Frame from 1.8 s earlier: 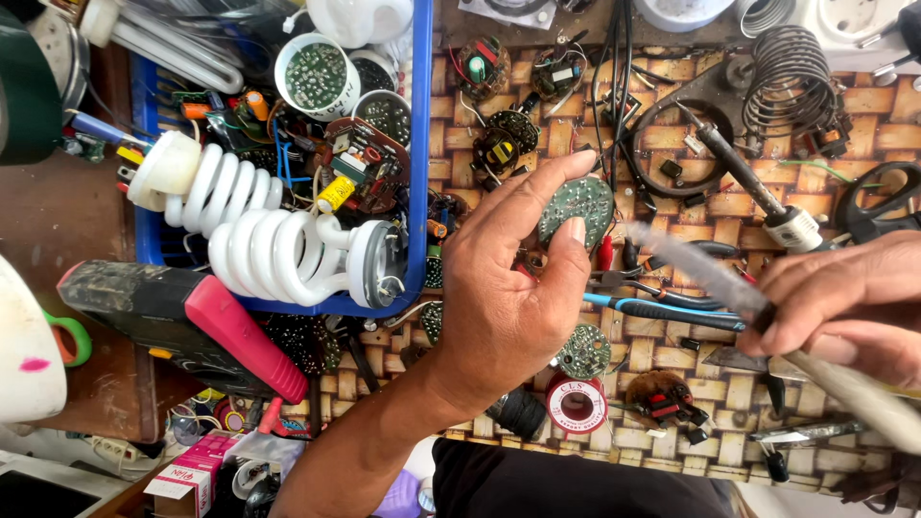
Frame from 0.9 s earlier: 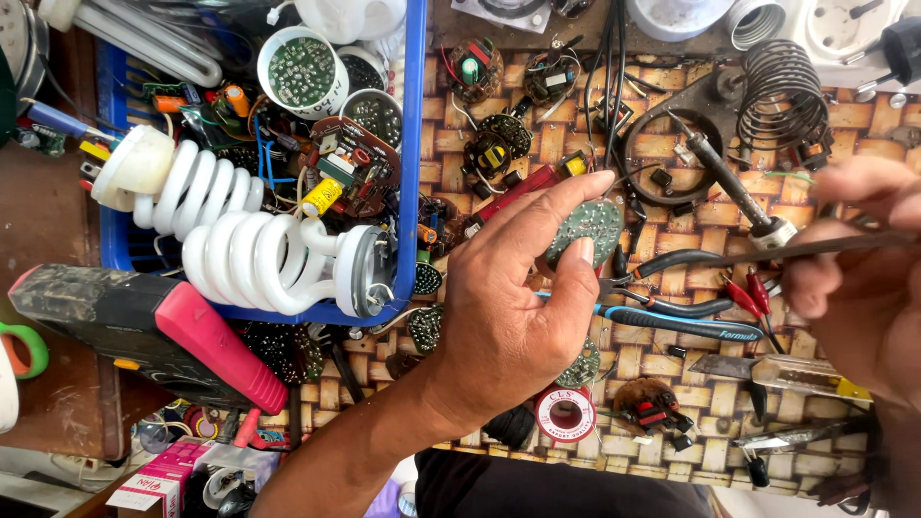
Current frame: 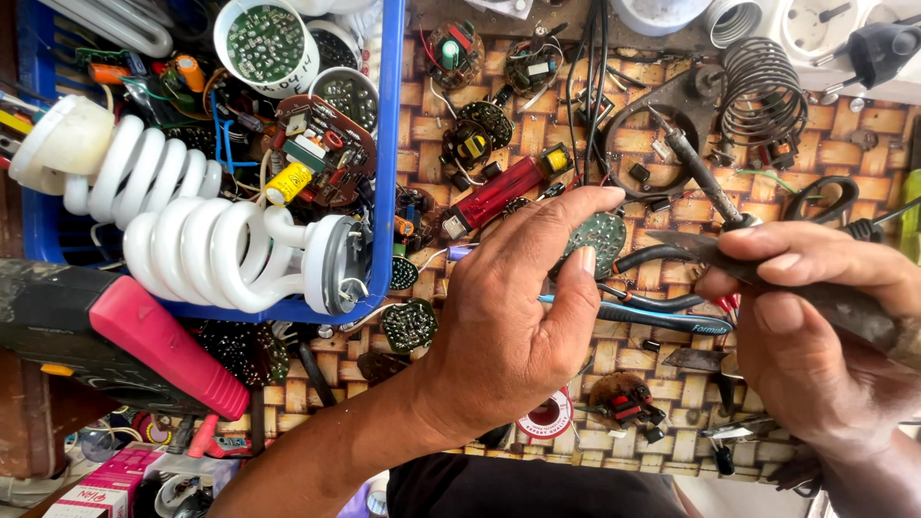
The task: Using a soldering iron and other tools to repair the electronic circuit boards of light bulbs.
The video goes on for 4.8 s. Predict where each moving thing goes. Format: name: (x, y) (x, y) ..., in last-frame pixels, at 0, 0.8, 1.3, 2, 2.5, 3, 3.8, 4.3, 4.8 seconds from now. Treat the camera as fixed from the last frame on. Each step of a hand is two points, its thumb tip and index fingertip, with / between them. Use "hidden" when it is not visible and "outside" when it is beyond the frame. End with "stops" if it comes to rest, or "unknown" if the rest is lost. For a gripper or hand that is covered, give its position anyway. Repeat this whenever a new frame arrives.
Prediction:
round green circuit board: (591, 245) (591, 257) (596, 272) (598, 278) (596, 287) (595, 293) (598, 302) stops
wooden-handled knife: (820, 295) (819, 388) (796, 405) (777, 410) (770, 422) (769, 426) (782, 426) (773, 438) (780, 439)
left hand: (579, 257)/(610, 194) (584, 272)/(612, 217) (595, 283)/(625, 236) (595, 284)/(630, 241) (586, 294)/(636, 263) (582, 305)/(635, 270) (588, 310)/(637, 281) (579, 311)/(640, 299) (585, 310)/(640, 292)
right hand: (784, 301)/(782, 276) (718, 340)/(708, 329) (694, 361)/(696, 329) (681, 362)/(684, 334) (681, 373)/(679, 345) (683, 379)/(683, 353) (695, 389)/(686, 357) stops

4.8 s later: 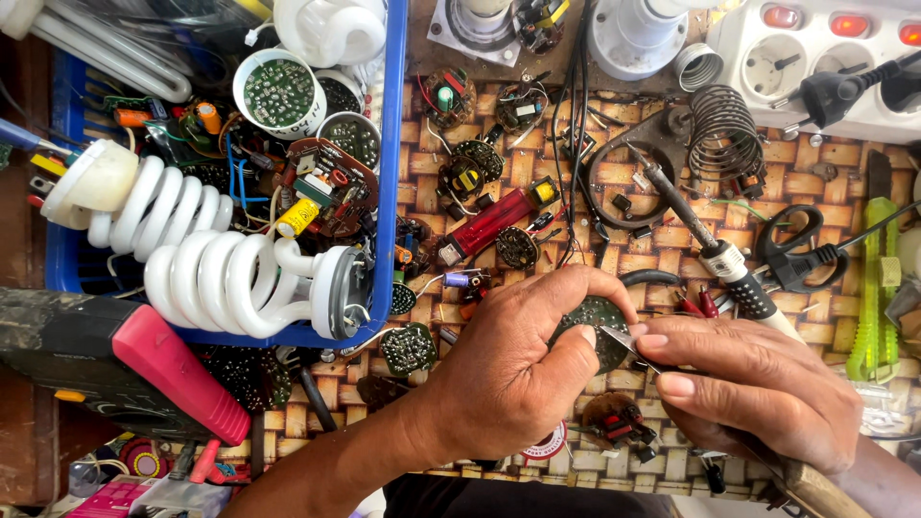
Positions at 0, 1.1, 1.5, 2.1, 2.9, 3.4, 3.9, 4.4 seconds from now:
round green circuit board: (593, 329) (592, 321) (592, 323) (594, 324) (596, 327) (594, 314) (522, 298) (510, 328)
wooden-handled knife: (763, 453) (775, 423) (771, 429) (778, 427) (778, 437) (792, 426) (747, 247) (601, 293)
left hand: (578, 334)/(628, 316) (599, 335)/(628, 297) (600, 337)/(629, 303) (602, 338)/(632, 301) (606, 341)/(633, 307) (608, 325)/(625, 298) (541, 303)/(553, 269) (529, 331)/(533, 298)
right hand: (680, 411)/(671, 383) (676, 386)/(664, 358) (675, 395)/(658, 357) (667, 374)/(654, 352) (666, 380)/(652, 349) (658, 363)/(643, 334) (681, 341)/(677, 270) (616, 417)/(596, 399)

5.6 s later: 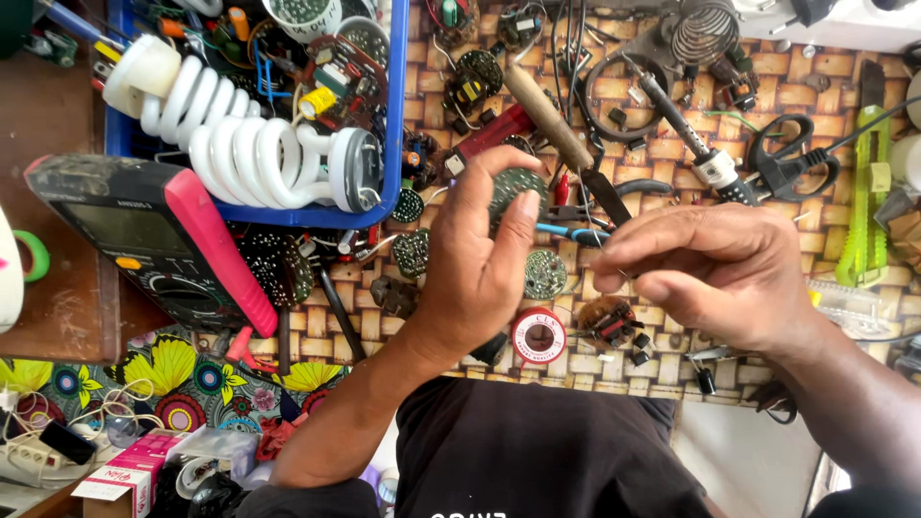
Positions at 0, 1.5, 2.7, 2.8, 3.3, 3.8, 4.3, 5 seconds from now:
round green circuit board: (515, 197) (611, 121) (584, 131) (563, 123) (533, 111) (509, 91) stops
soldering iron: (715, 168) (715, 168) (713, 166) (714, 170) (701, 183) (704, 181) (696, 189) (693, 184)
short thin white wire: (594, 235) (599, 198) hidden hidden hidden hidden hidden hidden
left hand: (527, 194)/(536, 169) (598, 124)/(626, 87) (575, 129)/(608, 107) (552, 125)/(583, 95) (525, 112)/(543, 79) (500, 96)/(515, 62) (499, 102)/(514, 65) (501, 100)/(519, 73)
right hand: (636, 284)/(608, 256) (611, 207)/(601, 210) (723, 156)/(740, 149) (709, 189)/(753, 163) (697, 198)/(725, 177) (687, 204)/(722, 146) (676, 199)/(711, 156) (678, 187)/(708, 150)

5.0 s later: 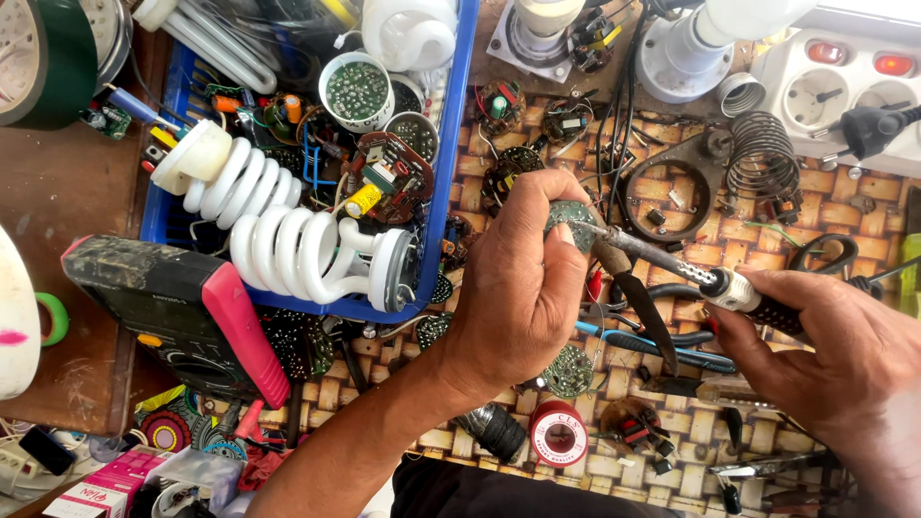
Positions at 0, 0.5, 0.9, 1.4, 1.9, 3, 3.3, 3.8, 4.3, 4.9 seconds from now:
left hand: (558, 229)/(579, 203) (556, 232)/(579, 200) (556, 233)/(584, 202) (559, 232)/(581, 203) (556, 233)/(583, 201) (553, 233)/(560, 195) (553, 233)/(559, 196) (553, 235)/(562, 204) stops

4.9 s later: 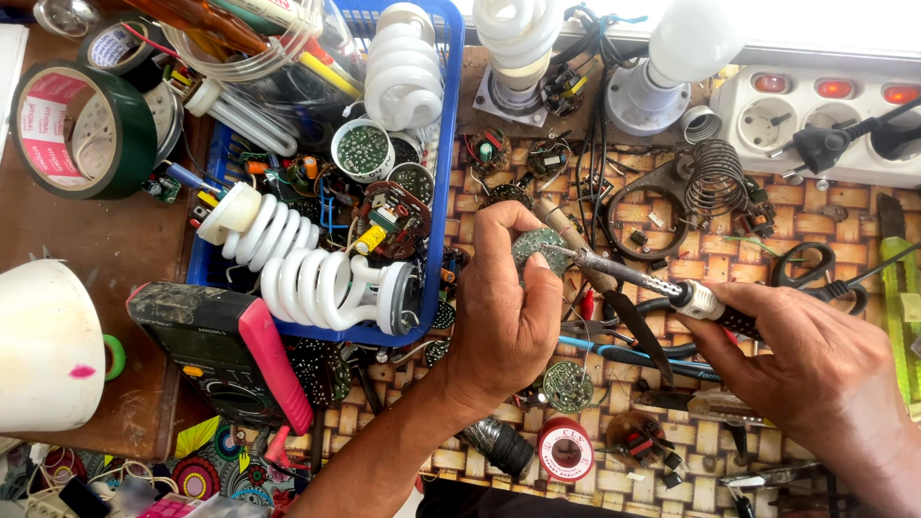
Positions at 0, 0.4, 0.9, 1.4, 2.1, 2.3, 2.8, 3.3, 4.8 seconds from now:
right hand: (692, 317)/(721, 295) (693, 317)/(718, 295) (692, 320)/(717, 295) (691, 318)/(720, 292) (690, 318)/(722, 290) (687, 320)/(723, 293) (689, 319)/(717, 296) (681, 319)/(717, 296) (685, 326)/(702, 291)

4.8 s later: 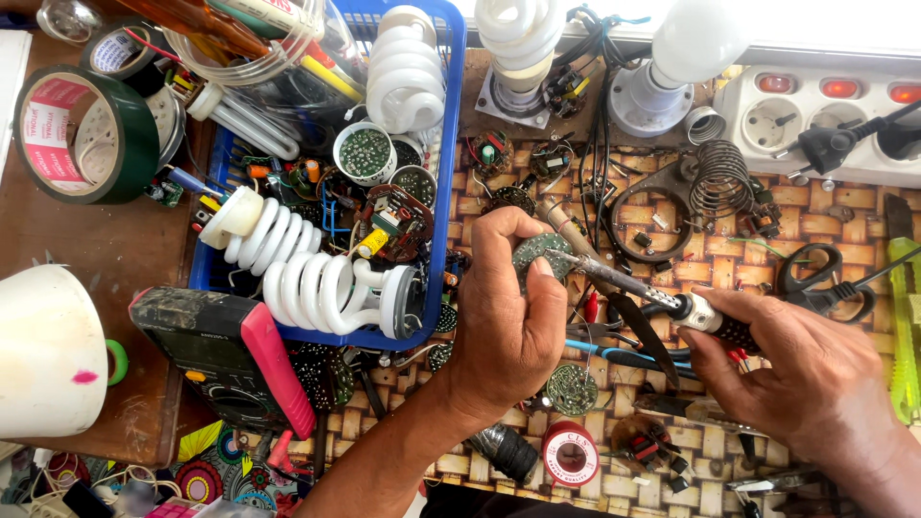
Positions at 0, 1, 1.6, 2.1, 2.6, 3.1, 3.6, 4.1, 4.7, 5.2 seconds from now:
round green circuit board: (543, 259) (563, 268) (612, 297) (617, 295) stops
soldering iron: (696, 312) (705, 311) (678, 313) (681, 311) (682, 315) (686, 313) (679, 317) stops
short thin white wire: hidden hidden hidden (648, 383) (638, 388) (633, 388) stops
left hand: (536, 263)/(542, 241) (556, 273)/(560, 243) (612, 305)/(606, 272) (615, 305)/(610, 270) (617, 301)/(604, 270) (616, 299)/(602, 271) (620, 304)/(607, 270) stops
right hand: (690, 328)/(706, 292) (685, 330)/(710, 300) (639, 332)/(669, 317) (637, 329)/(668, 316) (638, 331)/(669, 323) (643, 326)/(670, 323) (637, 335)/(666, 322) stops

